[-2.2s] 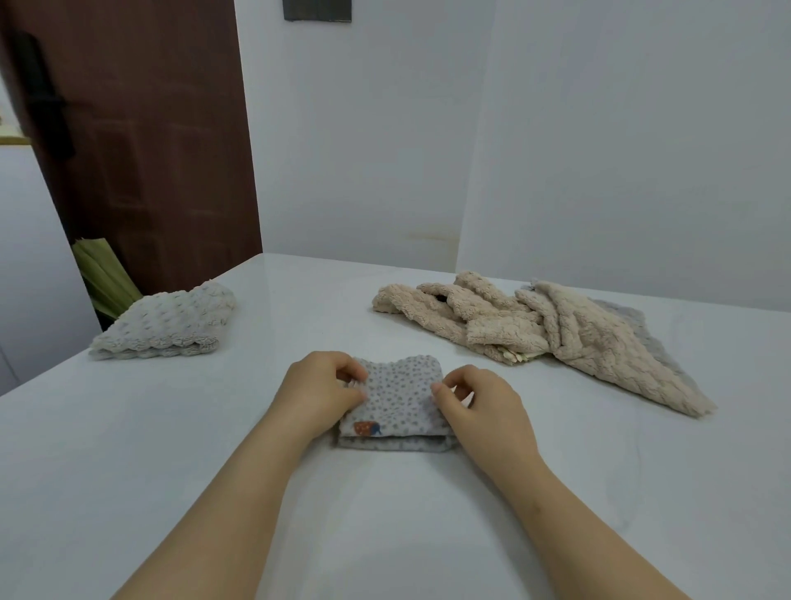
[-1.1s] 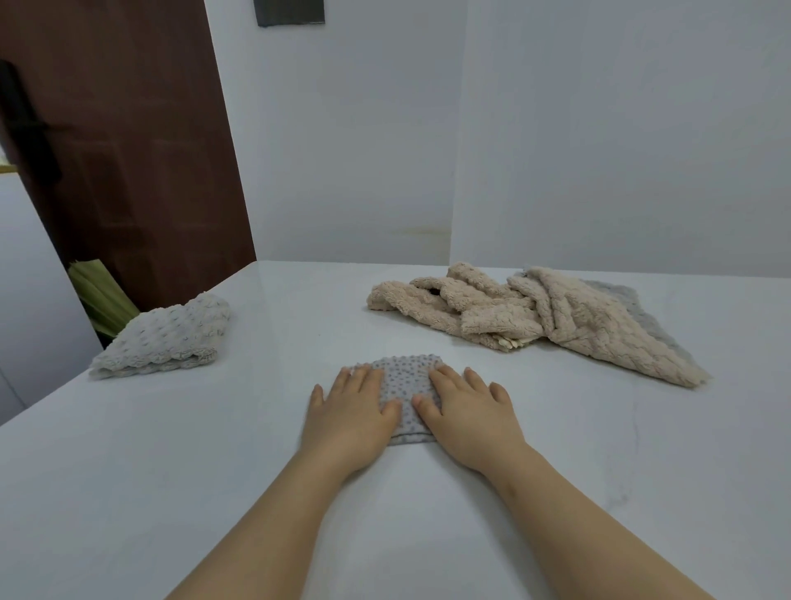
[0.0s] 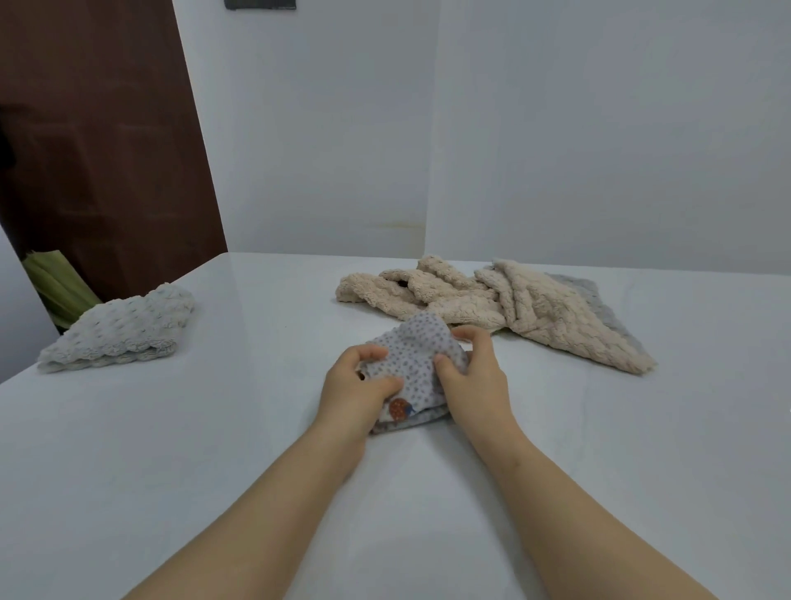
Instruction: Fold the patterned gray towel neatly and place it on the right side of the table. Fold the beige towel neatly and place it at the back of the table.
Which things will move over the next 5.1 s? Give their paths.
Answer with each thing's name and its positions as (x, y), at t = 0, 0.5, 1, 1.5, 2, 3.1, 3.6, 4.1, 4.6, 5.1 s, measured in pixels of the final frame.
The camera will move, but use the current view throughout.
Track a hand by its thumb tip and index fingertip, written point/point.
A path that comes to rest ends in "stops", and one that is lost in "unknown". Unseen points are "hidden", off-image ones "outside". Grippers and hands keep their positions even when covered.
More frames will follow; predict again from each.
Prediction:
gray dotted towel: (414, 369) (443, 384) (525, 388) (747, 407) outside outside outside outside hidden hidden
left hand: (400, 381)/(390, 353) (419, 375)/(426, 357) (512, 368)/(504, 352) (763, 401)/(773, 386) outside outside outside outside (584, 390)/(560, 387) (450, 315)/(453, 304)
right hand: (441, 349)/(445, 331) (478, 373)/(473, 347) (581, 371)/(577, 347) outside outside outside outside outside (629, 379)/(596, 375) (518, 354)/(502, 348)

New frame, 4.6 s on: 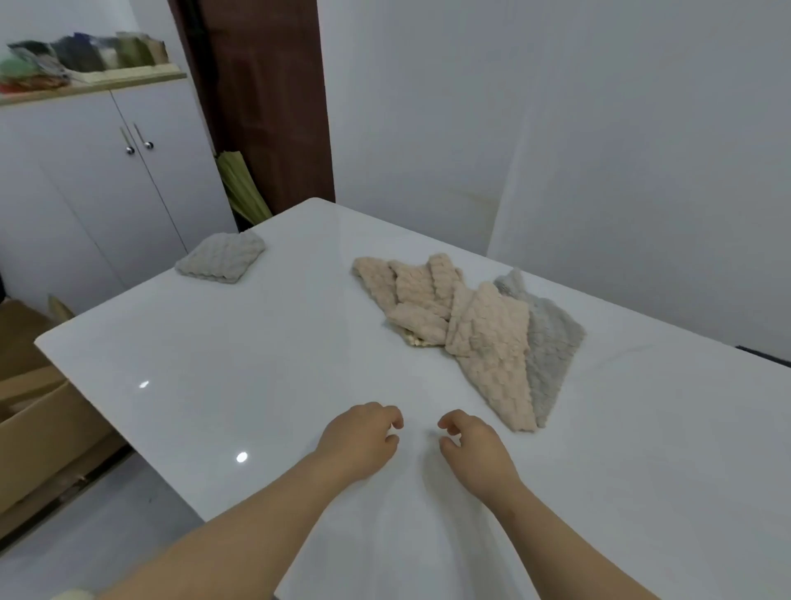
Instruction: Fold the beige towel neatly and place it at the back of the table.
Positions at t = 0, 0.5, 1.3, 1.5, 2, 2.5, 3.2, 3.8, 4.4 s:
beige basket-weave towel: (494, 346) (494, 346) (479, 342) (407, 358) (353, 382) (320, 361) (310, 354) (307, 352) (314, 370)
left hand: (395, 421)/(400, 411) (383, 325)/(399, 315) (396, 330)/(408, 316) (354, 344)/(365, 331) (314, 358)/(326, 337) (303, 329)/(303, 335) (281, 311)/(282, 320) (285, 307)/(280, 315) (295, 332)/(309, 330)
right hand: (446, 430)/(438, 415) (423, 373)/(423, 362) (450, 355)/(456, 353) (377, 378)/(383, 376) (335, 379)/(360, 365) (322, 359)/(314, 362) (329, 357)/(336, 341) (333, 365)/(336, 363) (324, 362)/(329, 353)

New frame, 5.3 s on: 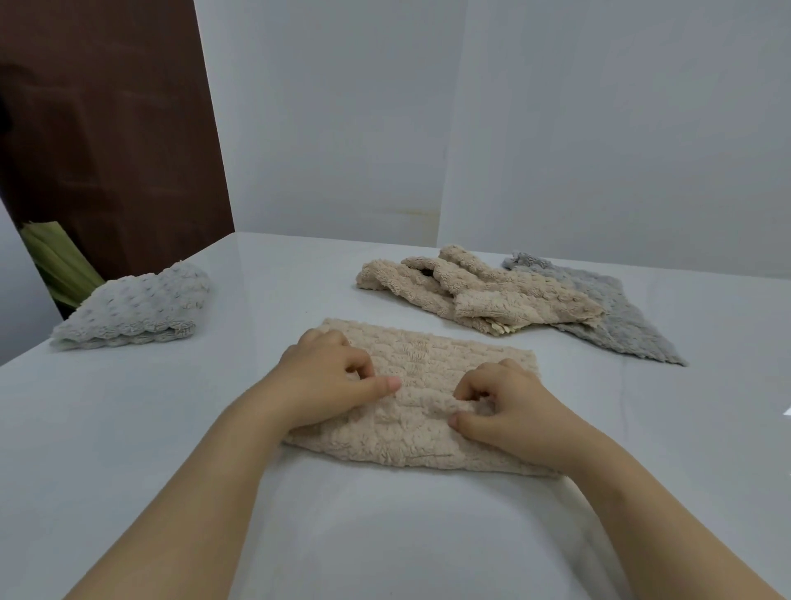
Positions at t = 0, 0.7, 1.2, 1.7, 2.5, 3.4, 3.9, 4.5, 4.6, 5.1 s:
beige basket-weave towel: (420, 398) (426, 398) (426, 394) (430, 378) (432, 405) (429, 404) (428, 406) (437, 345) (438, 342) (441, 402)
left hand: (398, 378)/(377, 387) (365, 387)/(346, 353) (340, 343)/(345, 353) (323, 322)/(331, 324) (326, 328)/(319, 335) (340, 341)/(338, 343) (331, 345)/(327, 335) (309, 268)/(304, 281) (307, 266)/(304, 283) (330, 323)/(315, 317)
right hand: (443, 409)/(450, 403) (476, 391)/(506, 385) (509, 366)/(520, 368) (537, 347)/(536, 333) (553, 355)/(553, 364) (532, 360)/(526, 364) (530, 371)/(528, 362) (581, 308)/(588, 315) (587, 302)/(591, 308) (557, 340)/(553, 342)

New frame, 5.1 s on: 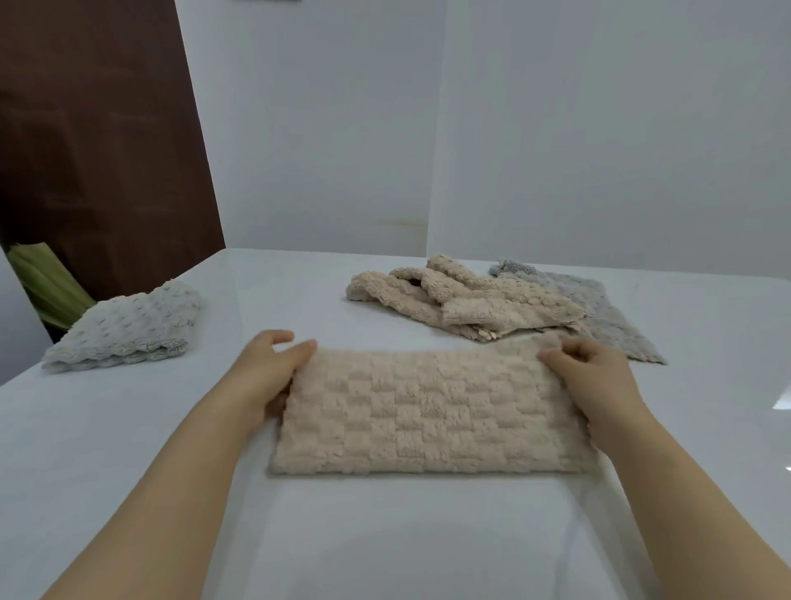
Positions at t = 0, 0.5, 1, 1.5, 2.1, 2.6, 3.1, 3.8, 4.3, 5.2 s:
beige basket-weave towel: (430, 409) (432, 387) (436, 398) (439, 395) (432, 396) (396, 399) (388, 391) (383, 394) (387, 394) (400, 374)
left hand: (319, 336)/(305, 331) (344, 369)/(354, 345) (419, 382)/(418, 341) (434, 396)/(425, 361) (421, 400)/(397, 358) (362, 323)/(368, 334) (359, 345)/(362, 347) (372, 365)/(367, 332) (377, 381)/(356, 344) (369, 367)/(344, 335)
right hand: (538, 345)/(535, 346) (536, 360)/(540, 324) (537, 389)/(559, 400) (536, 374)/(551, 362) (516, 363)/(520, 358) (402, 382)/(422, 326) (439, 358)/(438, 351) (391, 379)/(387, 346) (399, 386)/(403, 354) (424, 370)/(441, 370)

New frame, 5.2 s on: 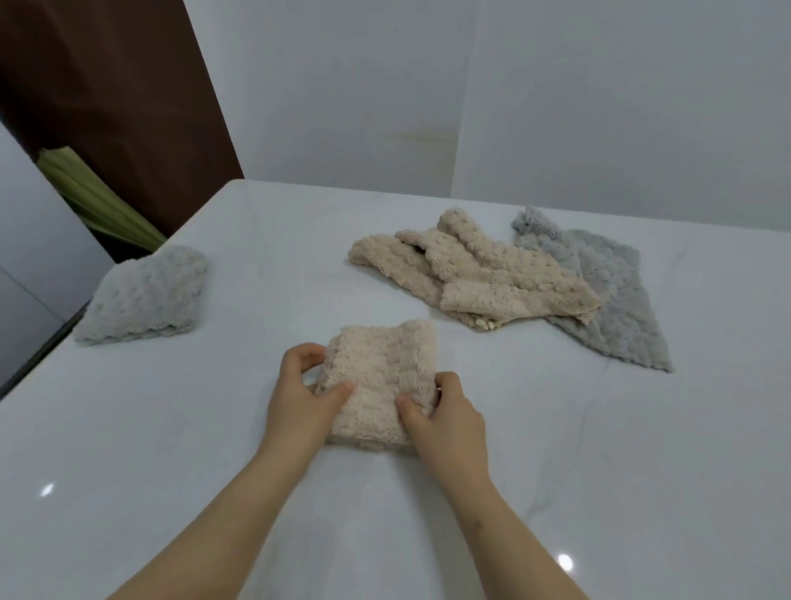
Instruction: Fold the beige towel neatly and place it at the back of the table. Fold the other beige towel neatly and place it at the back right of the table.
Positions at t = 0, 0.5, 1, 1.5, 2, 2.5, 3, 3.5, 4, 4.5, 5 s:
beige basket-weave towel: (379, 385) (381, 262) (373, 188) (376, 204) stops
beige scalloped towel: (497, 275) (497, 275) (497, 275) (497, 275) (497, 275) (497, 275) (497, 275) (499, 274) (500, 279) (440, 347) (430, 353)
left hand: (350, 379)/(327, 347) (345, 254)/(348, 238) (350, 188)/(355, 180) (349, 202)/(359, 199) (382, 232)/(390, 225) (395, 391)/(403, 361) (425, 411)/(434, 375) (458, 308)/(440, 268) (443, 302)/(456, 286) (355, 382)/(360, 389) (333, 359)/(350, 367)
right hand: (401, 389)/(420, 384) (402, 260)/(410, 256) (390, 186)/(395, 191) (400, 201)/(408, 200) (417, 245)/(416, 244) (461, 402)/(455, 382) (527, 423)/(526, 391) (515, 327)/(523, 288) (526, 323)/(523, 309) (433, 427)/(435, 417) (494, 400)/(490, 372)

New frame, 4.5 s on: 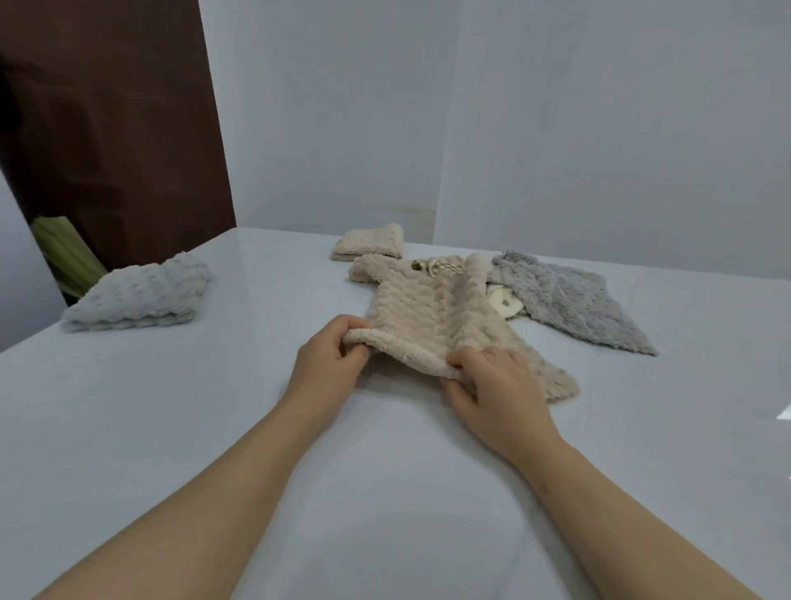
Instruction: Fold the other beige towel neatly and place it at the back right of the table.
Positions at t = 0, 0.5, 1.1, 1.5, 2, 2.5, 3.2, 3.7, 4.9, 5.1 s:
beige scalloped towel: (445, 328) (433, 345) (437, 389) (444, 399) (443, 401) (438, 399) (419, 408) (417, 376) (413, 347) (415, 344)
left hand: (369, 340)/(377, 336) (347, 318)/(362, 333) (355, 325)/(351, 350) (396, 356)/(408, 344) (389, 357)/(406, 338) (309, 336)/(333, 318) (395, 359)/(398, 351) (401, 363)/(401, 348) (309, 310)/(321, 297) (299, 290)/(317, 285)
right hand: (450, 377)/(450, 372) (504, 362)/(496, 343) (504, 350)/(502, 342) (485, 371)/(470, 369) (501, 367)/(481, 351) (521, 363)/(520, 347) (442, 413)/(443, 405) (444, 455)/(431, 419) (510, 362)/(505, 342) (522, 340)/(515, 348)

